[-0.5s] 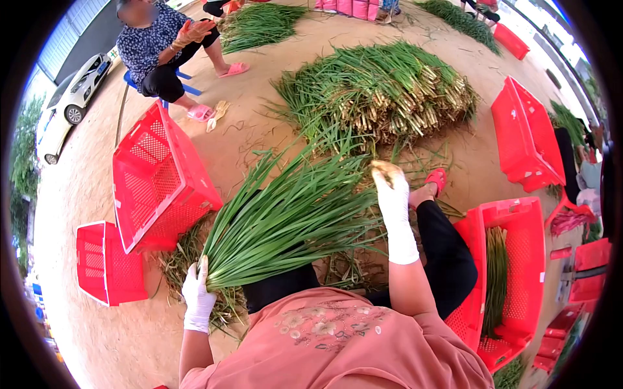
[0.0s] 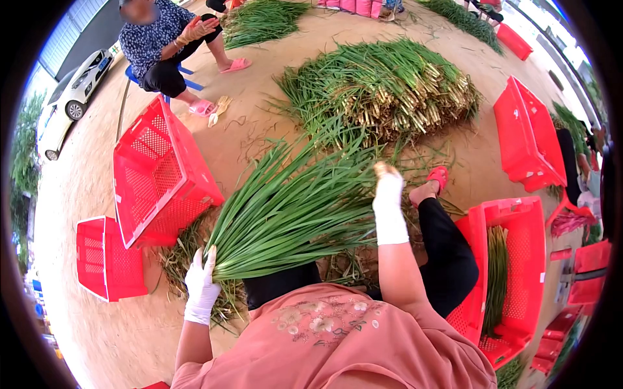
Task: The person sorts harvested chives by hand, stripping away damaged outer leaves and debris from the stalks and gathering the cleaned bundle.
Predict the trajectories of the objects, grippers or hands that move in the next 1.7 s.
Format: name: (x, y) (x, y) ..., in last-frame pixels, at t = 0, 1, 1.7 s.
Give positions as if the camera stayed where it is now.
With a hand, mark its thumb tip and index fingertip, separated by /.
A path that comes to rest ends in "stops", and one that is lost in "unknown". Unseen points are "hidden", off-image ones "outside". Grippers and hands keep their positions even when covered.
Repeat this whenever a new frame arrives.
bundle of green chives: (280, 219) (272, 212) (276, 122)
left hand: (214, 277)/(211, 247) (201, 265)/(204, 233) (212, 196)/(221, 168)
right hand: (380, 163)/(377, 163) (322, 193)/(325, 186) (423, 212)/(423, 217)

